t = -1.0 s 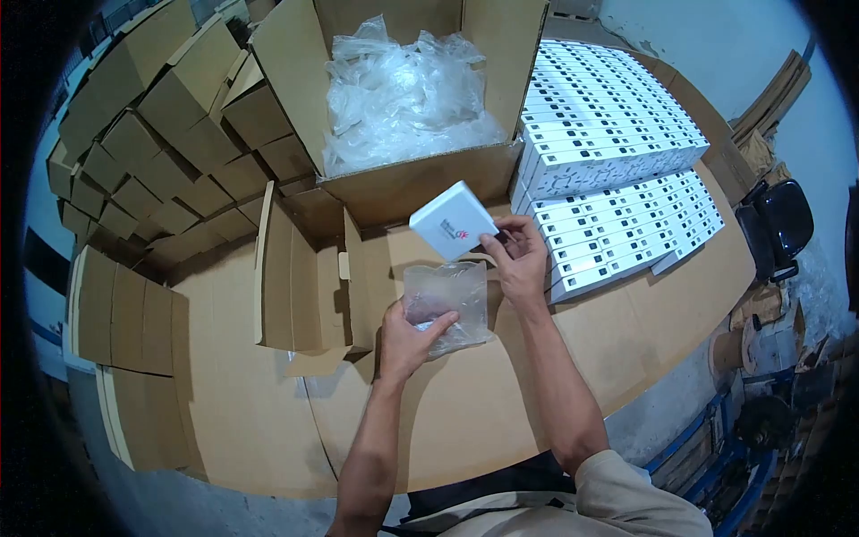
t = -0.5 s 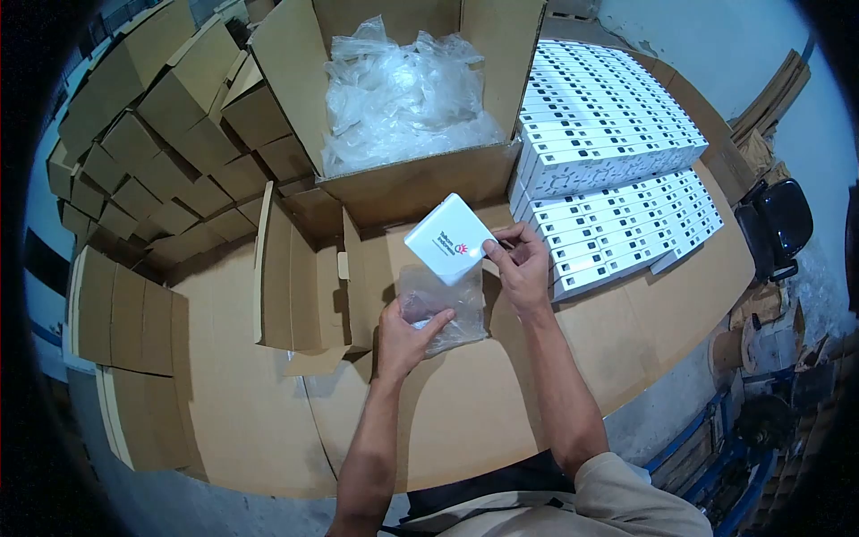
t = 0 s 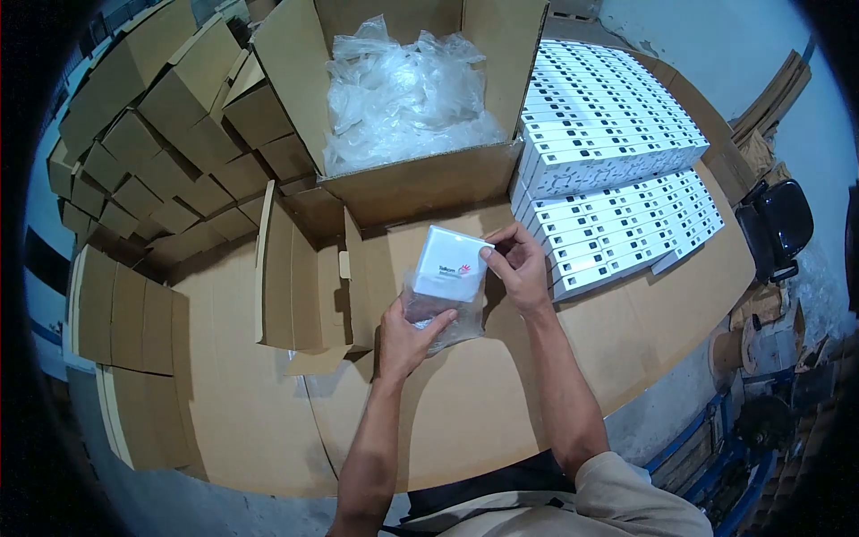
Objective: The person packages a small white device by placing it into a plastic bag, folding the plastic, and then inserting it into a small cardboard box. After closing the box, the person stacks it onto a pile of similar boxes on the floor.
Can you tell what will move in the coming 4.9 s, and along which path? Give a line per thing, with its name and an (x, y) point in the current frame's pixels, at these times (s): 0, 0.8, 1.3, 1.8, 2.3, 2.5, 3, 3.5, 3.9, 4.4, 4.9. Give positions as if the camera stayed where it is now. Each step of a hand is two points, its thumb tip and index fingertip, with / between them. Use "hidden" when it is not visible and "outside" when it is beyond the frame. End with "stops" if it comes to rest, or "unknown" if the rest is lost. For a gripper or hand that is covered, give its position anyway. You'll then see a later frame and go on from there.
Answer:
small white square device: (450, 264) (444, 272) (449, 306) (443, 302) (443, 295) (446, 297) (447, 297) (447, 298) (447, 298) (455, 297) (440, 297)
left hand: (452, 315)/(435, 295) (412, 283)/(425, 283) (400, 277)/(422, 270) (394, 278)/(421, 269) (433, 284)/(427, 263) (435, 292)/(431, 278) (428, 283)/(420, 281) (426, 279)/(414, 275) (427, 280)/(407, 270) (445, 301)/(439, 285) (441, 299)/(424, 274)
right hand: (483, 249)/(489, 242) (462, 293)/(464, 241) (468, 287)/(465, 278) (468, 283)/(464, 271) (464, 285)/(461, 250) (464, 288)/(460, 275) (469, 278)/(478, 283) (467, 303)/(456, 281) stops

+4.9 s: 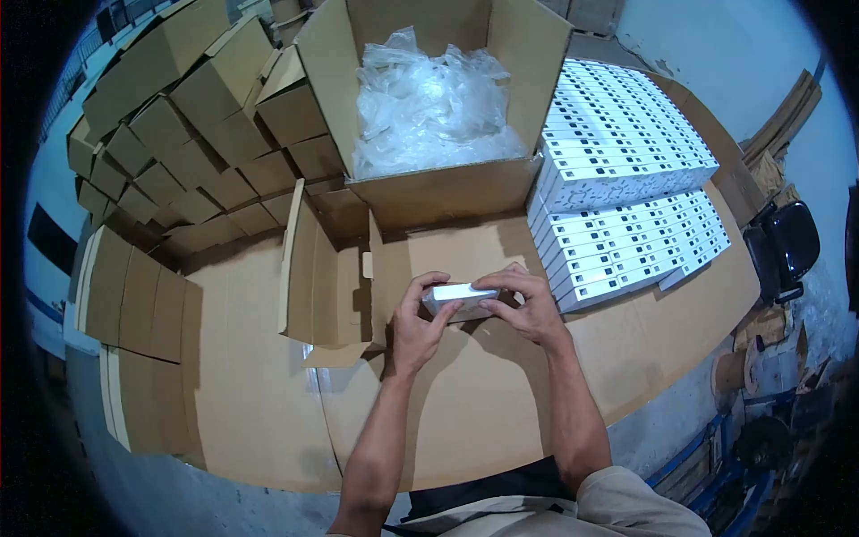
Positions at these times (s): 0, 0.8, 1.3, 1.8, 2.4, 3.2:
small white square device: (460, 299) (423, 240) (331, 205) (317, 210) (336, 228) (363, 225)
clear plastic bag: (459, 299) (416, 238) (325, 204) (313, 209) (334, 227) (362, 223)
left hand: (458, 304)/(443, 279) (453, 407)/(442, 372) (448, 414)/(437, 381) (448, 413)/(439, 381) (449, 413)/(441, 382) (460, 361)/(455, 326)
right hand: (485, 307)/(478, 285) (463, 253)/(465, 233) (373, 211)/(369, 195) (358, 211)/(349, 197) (365, 222)/(361, 218) (494, 235)/(472, 192)

